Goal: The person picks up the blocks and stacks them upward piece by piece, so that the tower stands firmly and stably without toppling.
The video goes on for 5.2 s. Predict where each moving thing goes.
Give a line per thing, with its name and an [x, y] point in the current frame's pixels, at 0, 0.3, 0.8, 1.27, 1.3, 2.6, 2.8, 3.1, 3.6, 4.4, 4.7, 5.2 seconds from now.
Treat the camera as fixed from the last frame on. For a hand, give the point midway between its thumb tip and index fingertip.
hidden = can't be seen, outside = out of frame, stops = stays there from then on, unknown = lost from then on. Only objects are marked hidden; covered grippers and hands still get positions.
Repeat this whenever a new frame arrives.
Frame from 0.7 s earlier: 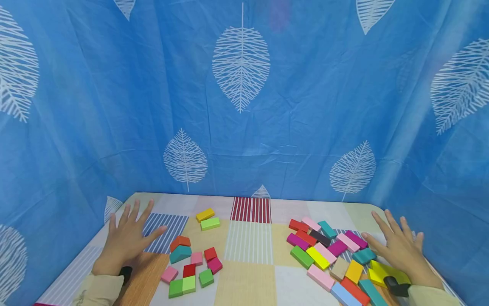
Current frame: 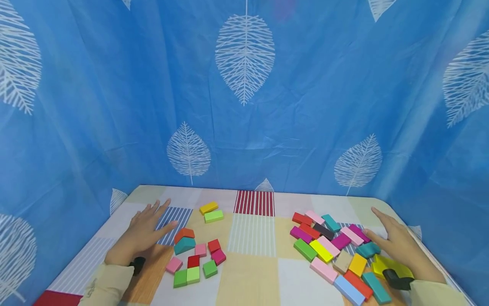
lime green rectangular block: [214, 216] [214, 216] [214, 216] [214, 216] [214, 216] [219, 217] [219, 217] [226, 219] [242, 227] [244, 243] stops
green rectangular block: [305, 249] [305, 249] [305, 249] [305, 249] [305, 249] [297, 247] [296, 247] [291, 245] [275, 242] [257, 243] stops
left hand: [174, 213] [178, 215] [195, 213] [207, 212] [208, 212] [216, 220] [218, 220] [225, 223] [241, 231] [242, 246] stops
right hand: [370, 220] [359, 225] [340, 236] [324, 243] [323, 243] [301, 250] [299, 250] [295, 250] [279, 246] [260, 246] stops

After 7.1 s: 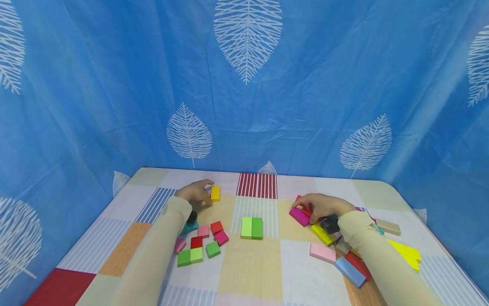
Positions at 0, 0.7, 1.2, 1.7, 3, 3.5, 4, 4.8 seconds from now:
golden yellow rectangular block: [215, 194] [224, 195] [239, 200] [259, 214] [268, 228] stops
magenta rectangular block: [300, 217] [294, 214] [290, 214] [288, 218] [278, 229] stops
left hand: [213, 195] [224, 196] [239, 202] [259, 217] [267, 233] [266, 232] [254, 231] [248, 208]
right hand: [304, 219] [298, 216] [295, 217] [293, 221] [283, 233] [282, 234] [282, 234] [312, 205]

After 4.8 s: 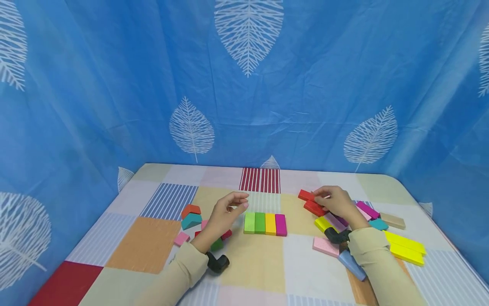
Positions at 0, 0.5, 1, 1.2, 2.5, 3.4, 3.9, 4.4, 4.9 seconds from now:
red rectangular block: [306, 196] [304, 195] [285, 193] [280, 195] [254, 207] stops
left hand: [250, 202] [249, 216] [247, 226] [246, 226] [246, 226] [247, 219] stops
right hand: [315, 200] [316, 199] [298, 197] [291, 198] [263, 209] [270, 206] [303, 217] [326, 236] [332, 252]

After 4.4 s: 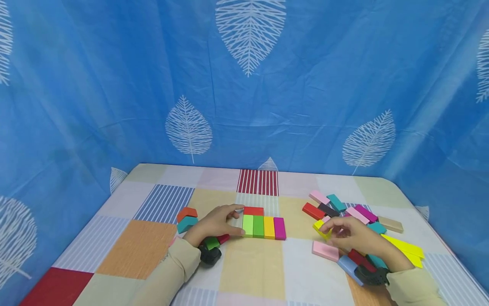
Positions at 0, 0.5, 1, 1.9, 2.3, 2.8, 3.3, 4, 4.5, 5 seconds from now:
pink rectangular block: [325, 251] [325, 250] [319, 245] [294, 213] [279, 211] [274, 212] stops
pink rectangular block: [319, 197] [319, 197] [319, 197] [319, 197] [319, 197] [319, 197] [319, 197] [318, 196] [316, 195] [307, 195]
right hand: [326, 239] [332, 256] [323, 250] [299, 216] [285, 213] [281, 213] [281, 214] [313, 192] [326, 198] [315, 198]

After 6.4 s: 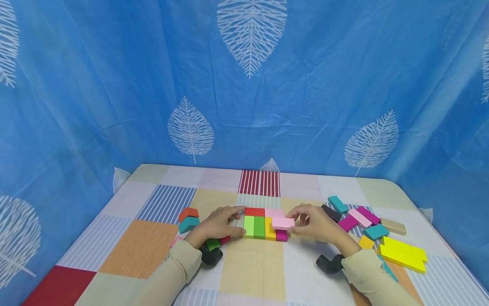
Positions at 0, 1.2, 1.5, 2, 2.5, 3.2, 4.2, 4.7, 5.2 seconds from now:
pink rectangular block: [283, 223] [258, 247] [256, 245] stops
bright yellow rectangular block: [322, 230] [322, 230] [322, 230] [322, 230] [322, 230] [322, 230] [318, 229] [315, 235] [304, 247]
right hand: [290, 227] [267, 254] [265, 251] [263, 248] [268, 240] [320, 217] [321, 233] [318, 234] [312, 249]

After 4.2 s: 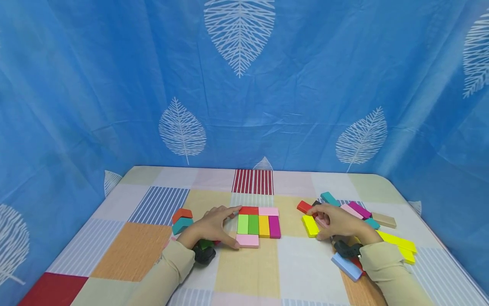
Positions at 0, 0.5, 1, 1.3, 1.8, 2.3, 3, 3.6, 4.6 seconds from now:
bright yellow rectangular block: [310, 225] [308, 232] [297, 244] [283, 248] [272, 243] stops
red rectangular block: [304, 207] [304, 207] [304, 207] [304, 207] [304, 207] [304, 207] [304, 207] [308, 209] [296, 220]
right hand: [314, 229] [311, 230] [305, 246] [293, 251] [283, 248] [283, 247] [293, 233] [317, 212] [304, 226]

